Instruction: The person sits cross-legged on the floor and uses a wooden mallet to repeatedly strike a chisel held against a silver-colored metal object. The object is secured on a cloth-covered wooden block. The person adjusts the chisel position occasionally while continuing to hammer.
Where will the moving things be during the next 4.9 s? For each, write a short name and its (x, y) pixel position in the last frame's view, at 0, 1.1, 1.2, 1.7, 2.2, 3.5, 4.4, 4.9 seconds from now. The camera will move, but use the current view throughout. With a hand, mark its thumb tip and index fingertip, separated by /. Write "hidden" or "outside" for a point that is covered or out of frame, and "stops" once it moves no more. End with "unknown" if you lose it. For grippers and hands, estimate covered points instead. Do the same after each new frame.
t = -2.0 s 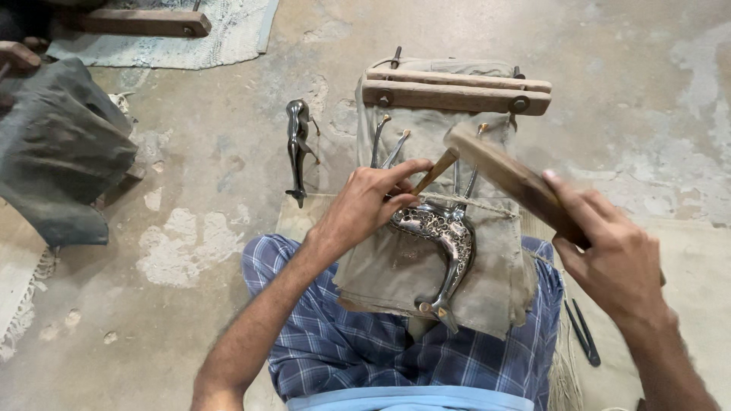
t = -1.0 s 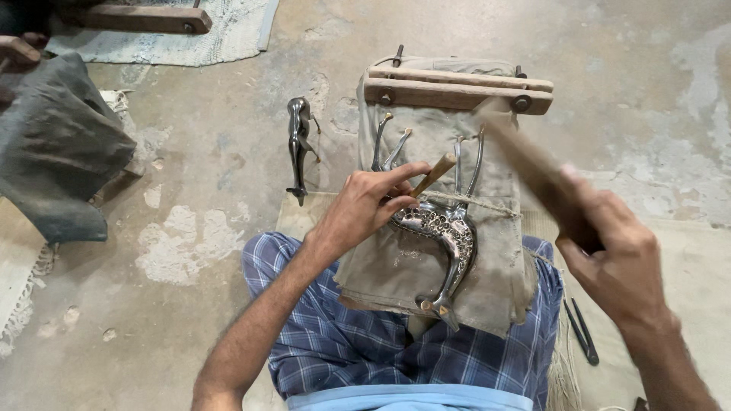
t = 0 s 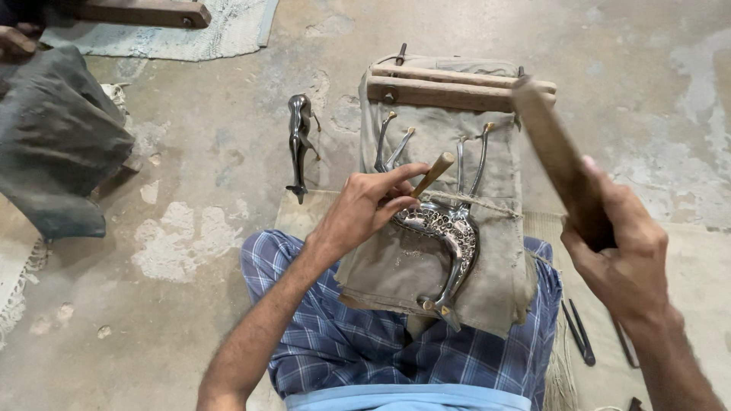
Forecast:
long wooden mallet: (568, 169) (557, 190) (562, 174) (571, 161) (554, 195) (553, 208) (561, 170) (567, 173)
right hand: (569, 222)/(592, 162) (583, 229)/(583, 171) (574, 223)/(584, 169) (570, 213)/(599, 158) (581, 217)/(564, 175) (571, 240)/(558, 186) (567, 219)/(579, 155) (570, 215)/(589, 151)

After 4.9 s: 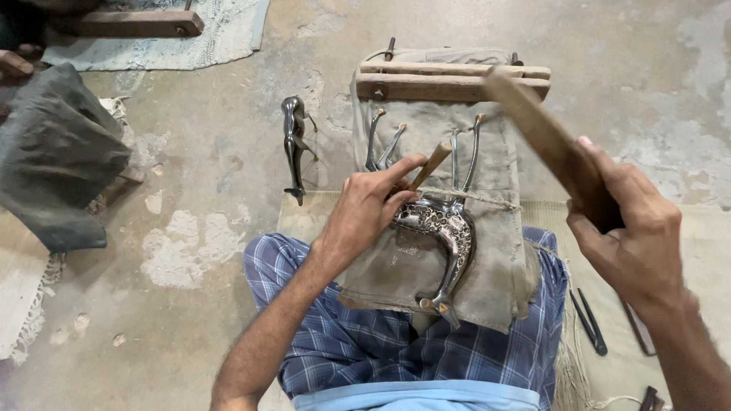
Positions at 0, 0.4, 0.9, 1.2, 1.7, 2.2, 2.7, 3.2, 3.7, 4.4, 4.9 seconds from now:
long wooden mallet: (565, 162) (553, 190) (557, 200) (628, 210) (554, 126) (532, 128) (532, 129) (530, 135) (531, 140) (532, 118) (530, 124)
small metal chisel: (429, 167) (427, 170) (422, 173) (408, 170) (413, 169) (409, 167) (409, 167) (412, 171) stops
left hand: (412, 197)/(424, 158) (413, 196)/(422, 155) (413, 198)/(420, 155) (413, 203)/(402, 159) (418, 200)/(407, 161) (418, 197)/(404, 155) (417, 198)/(408, 160) stops
right hand: (571, 205)/(587, 138) (575, 227)/(559, 171) (578, 233)/(572, 180) (537, 247)/(555, 218) (548, 203)/(572, 148) (580, 166)/(546, 103) (577, 158)/(532, 107) (578, 170)/(537, 116) (575, 169)/(529, 113) (579, 170)/(559, 94) (585, 167)/(562, 103)

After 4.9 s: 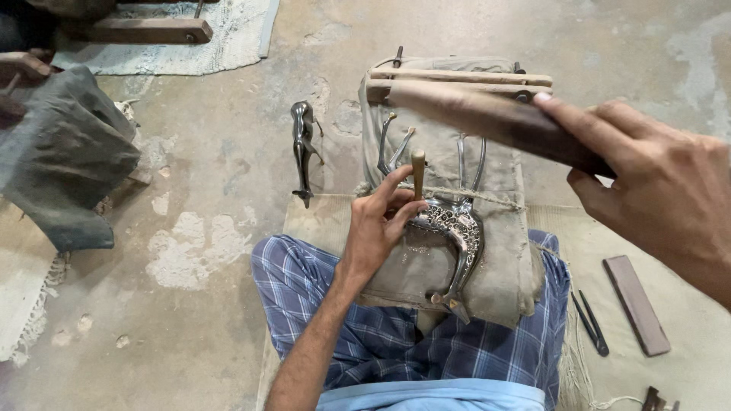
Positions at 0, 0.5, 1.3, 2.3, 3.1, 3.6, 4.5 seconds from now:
long wooden mallet: (530, 130) (531, 138) (538, 130) (545, 139) (547, 134) (546, 158) (536, 167)
right hand: (582, 172)/(560, 111) (577, 178)/(553, 113) (577, 178)/(567, 110) (581, 187)/(573, 120) (581, 192)/(579, 118) (591, 195)/(559, 138) (578, 198)/(542, 148)

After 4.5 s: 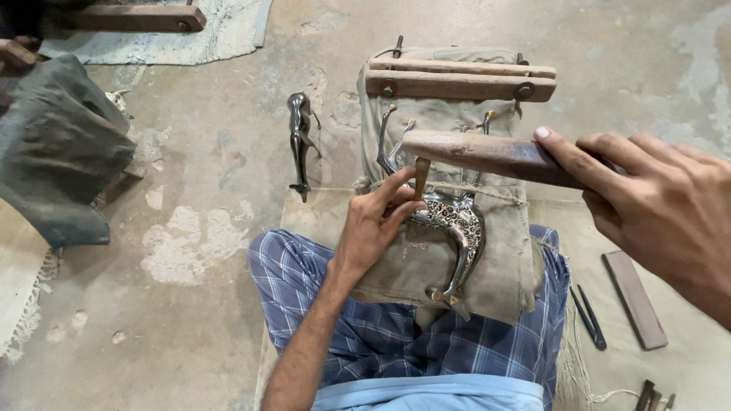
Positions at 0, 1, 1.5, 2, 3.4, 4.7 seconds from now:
long wooden mallet: (541, 163) (547, 161) (545, 162) (551, 174) (554, 176) (559, 183)
small metal chisel: (420, 179) (418, 178) (418, 180) (419, 185) (419, 186) (425, 193)
right hand: (584, 195)/(548, 144) (591, 187)/(548, 142) (587, 191)/(548, 142) (594, 199)/(555, 154) (592, 201)/(561, 155) (595, 207)/(564, 159)

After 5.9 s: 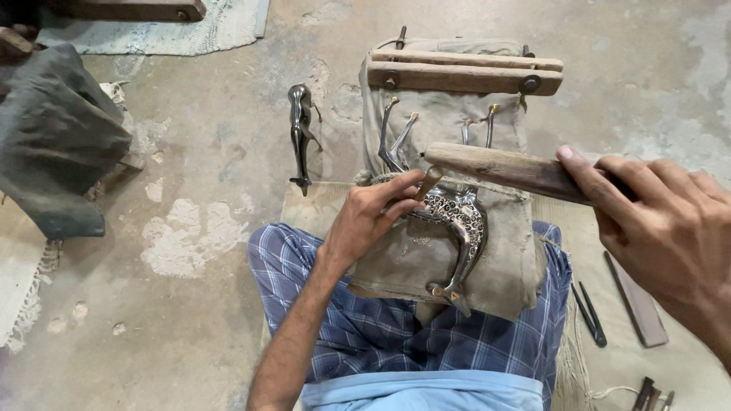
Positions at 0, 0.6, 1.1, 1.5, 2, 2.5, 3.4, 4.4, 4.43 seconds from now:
long wooden mallet: (564, 180) (580, 180) (590, 187) (569, 187) (563, 195) (562, 203) (553, 208) (550, 182) (551, 178)
left hand: (415, 204)/(420, 172) (415, 205)/(421, 172) (416, 203)/(421, 171) (416, 202)/(424, 169) (414, 203)/(422, 167) (417, 204)/(427, 168) (417, 199)/(426, 162) stops
right hand: (599, 206)/(574, 164) (590, 201)/(596, 142) (584, 205)/(600, 147) (586, 218)/(585, 155) (594, 212)/(571, 169) (586, 223)/(574, 180) (576, 241)/(571, 194) (576, 209)/(574, 173) (572, 204)/(574, 171)

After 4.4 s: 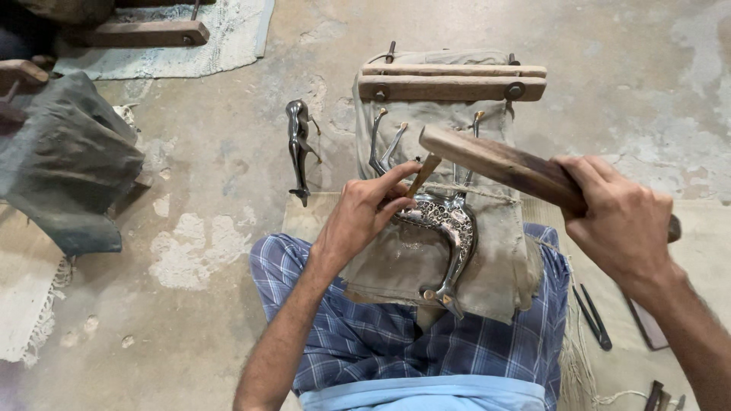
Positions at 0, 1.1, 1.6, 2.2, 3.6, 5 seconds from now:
long wooden mallet: (543, 179) (545, 182) (548, 179) (560, 154) (593, 143) (550, 190)
right hand: (565, 205)/(565, 171) (573, 204)/(566, 170) (574, 200)/(573, 171) (565, 201)/(575, 174) (562, 189)/(576, 169) (588, 207)/(576, 180)

